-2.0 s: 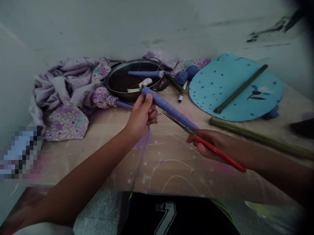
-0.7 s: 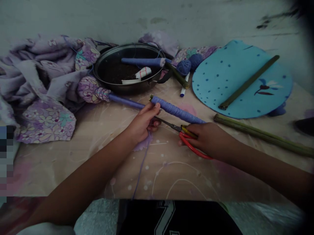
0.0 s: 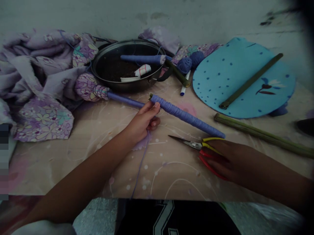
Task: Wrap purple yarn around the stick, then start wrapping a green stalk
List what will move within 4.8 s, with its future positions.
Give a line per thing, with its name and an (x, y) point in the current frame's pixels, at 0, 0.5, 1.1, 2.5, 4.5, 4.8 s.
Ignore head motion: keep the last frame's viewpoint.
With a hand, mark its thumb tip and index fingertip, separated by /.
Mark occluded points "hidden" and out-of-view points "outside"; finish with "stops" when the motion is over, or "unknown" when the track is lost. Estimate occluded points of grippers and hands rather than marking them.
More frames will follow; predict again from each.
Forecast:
stick wrapped in purple yarn: (186, 117) (187, 117) (185, 118) (190, 177) (255, 138) (229, 167)
long strand of purple yarn: (143, 159) (143, 160) (143, 160) (143, 171) (176, 163) (176, 163)
left hand: (162, 103)/(160, 108) (163, 104)/(161, 107) (162, 108)/(160, 117) (140, 92)/(142, 101) (180, 145)/(181, 137) (180, 143)/(180, 133)
right hand: (206, 158)/(202, 152) (201, 148)/(196, 140) (171, 118)/(167, 101) (143, 136)/(151, 159) (227, 110)/(216, 118) (192, 128)/(189, 140)

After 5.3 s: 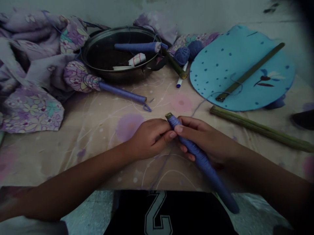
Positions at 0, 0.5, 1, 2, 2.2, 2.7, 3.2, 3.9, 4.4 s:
stick wrapped in purple yarn: (202, 161) (201, 156) (198, 161) (203, 168) (204, 169) (203, 169) (201, 168) stops
left hand: (177, 135)/(169, 140) (173, 129)/(162, 139) (173, 135)/(163, 141) (174, 133)/(171, 134) (174, 132)/(170, 131) (171, 131)/(172, 127) (170, 129)/(169, 129) (170, 131)/(169, 133) (171, 133)/(172, 136)
right hand: (174, 127)/(176, 133) (182, 122)/(187, 134) (178, 131)/(179, 140) (176, 130)/(177, 121) (174, 132)/(175, 127) (175, 129)/(173, 130) (173, 131)/(176, 131) (171, 132)/(172, 130) (175, 131)/(174, 125)

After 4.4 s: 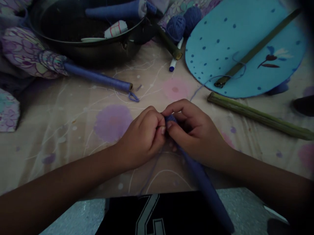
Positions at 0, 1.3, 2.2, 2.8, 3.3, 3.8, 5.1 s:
stick wrapped in purple yarn: (198, 172) (193, 172) (197, 174) (197, 172) (194, 169) (188, 168) (195, 173)
left hand: (161, 128)/(163, 131) (161, 124)/(160, 126) (162, 127)/(161, 133) (166, 130)/(162, 141) (166, 129)/(170, 127) (160, 125)/(164, 126) (162, 130)/(161, 141)
right hand: (167, 126)/(165, 117) (167, 131)/(163, 111) (167, 131)/(161, 114) (169, 129)/(163, 115) (171, 125)/(158, 113) (171, 129)/(158, 110) (171, 130)/(166, 127)

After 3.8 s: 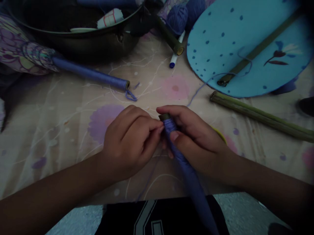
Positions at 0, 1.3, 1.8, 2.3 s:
stick wrapped in purple yarn: (190, 178) (198, 185) (198, 180) (188, 187)
left hand: (159, 129)/(164, 130) (162, 134)/(160, 147) (162, 135)/(162, 144) (160, 130)/(162, 135)
right hand: (171, 133)/(157, 112) (171, 134)/(167, 132) (179, 132)/(173, 140) (173, 128)/(167, 132)

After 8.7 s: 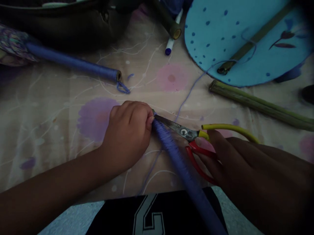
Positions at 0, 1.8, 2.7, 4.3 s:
stick wrapped in purple yarn: (186, 175) (184, 176) (189, 176) (170, 196)
scissors with red and yellow handles: (198, 138) hidden (215, 118) (215, 118)
left hand: (151, 118)/(151, 120) (149, 118)/(150, 116) (148, 118)/(152, 119) (159, 118)/(157, 119)

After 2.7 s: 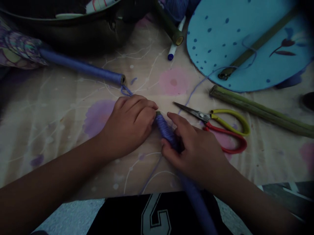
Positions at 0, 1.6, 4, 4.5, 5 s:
stick wrapped in purple yarn: (187, 178) (169, 194) hidden hidden outside
left hand: (150, 120)/(154, 121) (160, 122)/(158, 123) (154, 122)/(159, 109) (148, 114)/(156, 103) (111, 86)/(123, 78)
right hand: (168, 139)/(168, 116) (167, 158)/(169, 120) unknown

